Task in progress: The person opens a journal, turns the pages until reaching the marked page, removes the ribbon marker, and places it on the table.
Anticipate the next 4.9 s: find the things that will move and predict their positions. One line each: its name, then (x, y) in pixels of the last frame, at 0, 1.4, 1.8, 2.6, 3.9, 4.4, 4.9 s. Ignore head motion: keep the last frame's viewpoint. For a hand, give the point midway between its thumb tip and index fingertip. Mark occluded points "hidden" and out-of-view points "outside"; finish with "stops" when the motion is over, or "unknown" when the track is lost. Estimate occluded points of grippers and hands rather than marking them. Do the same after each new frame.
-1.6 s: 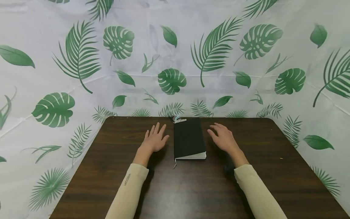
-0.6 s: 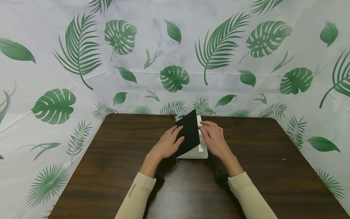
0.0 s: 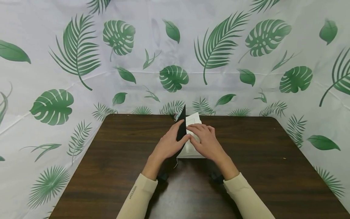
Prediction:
black hardcover journal: (188, 135) (178, 136) stops
left hand: (188, 127) (164, 126) (161, 128) (157, 125) (158, 125) unknown
right hand: (189, 132) (180, 139) (172, 146) (195, 128) (168, 145) (180, 146) (187, 149)

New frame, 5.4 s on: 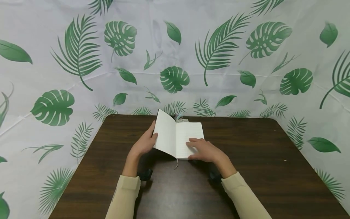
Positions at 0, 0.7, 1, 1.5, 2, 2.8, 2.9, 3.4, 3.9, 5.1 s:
right hand: (189, 150) (193, 152) (195, 136) (183, 138) (171, 146) (180, 149) (182, 150) (190, 150) (190, 151) (195, 146)

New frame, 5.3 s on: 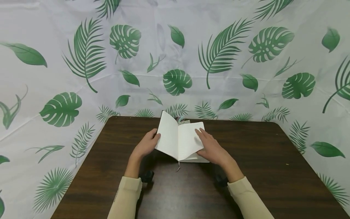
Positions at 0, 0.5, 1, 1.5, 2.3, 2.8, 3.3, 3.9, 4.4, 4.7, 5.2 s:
right hand: (198, 140) (196, 136) (179, 150) (176, 152) (191, 151) (194, 153) (194, 154) (195, 154) (198, 146) (197, 137) (186, 140)

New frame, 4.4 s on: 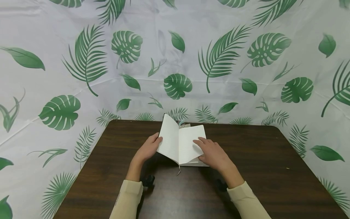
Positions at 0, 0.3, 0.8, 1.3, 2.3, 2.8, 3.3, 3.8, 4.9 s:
right hand: (198, 149) (197, 140) (186, 144) (176, 155) (188, 156) (194, 158) (194, 157) (195, 158) (189, 144)

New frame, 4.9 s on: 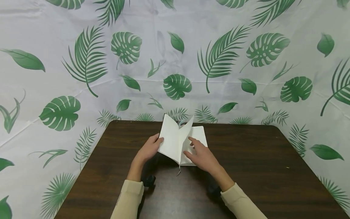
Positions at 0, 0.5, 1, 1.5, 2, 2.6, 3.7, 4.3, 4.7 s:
right hand: (188, 144) (178, 155) (178, 156) (186, 157) (192, 158) (194, 157) (196, 136) (176, 153) (173, 157)

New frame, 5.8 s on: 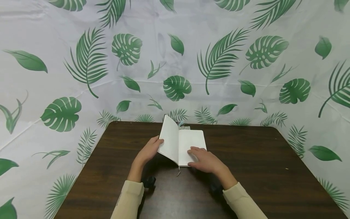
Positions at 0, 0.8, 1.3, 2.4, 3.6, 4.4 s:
right hand: (190, 158) (194, 159) (196, 157) (183, 153) (182, 150) (193, 137)

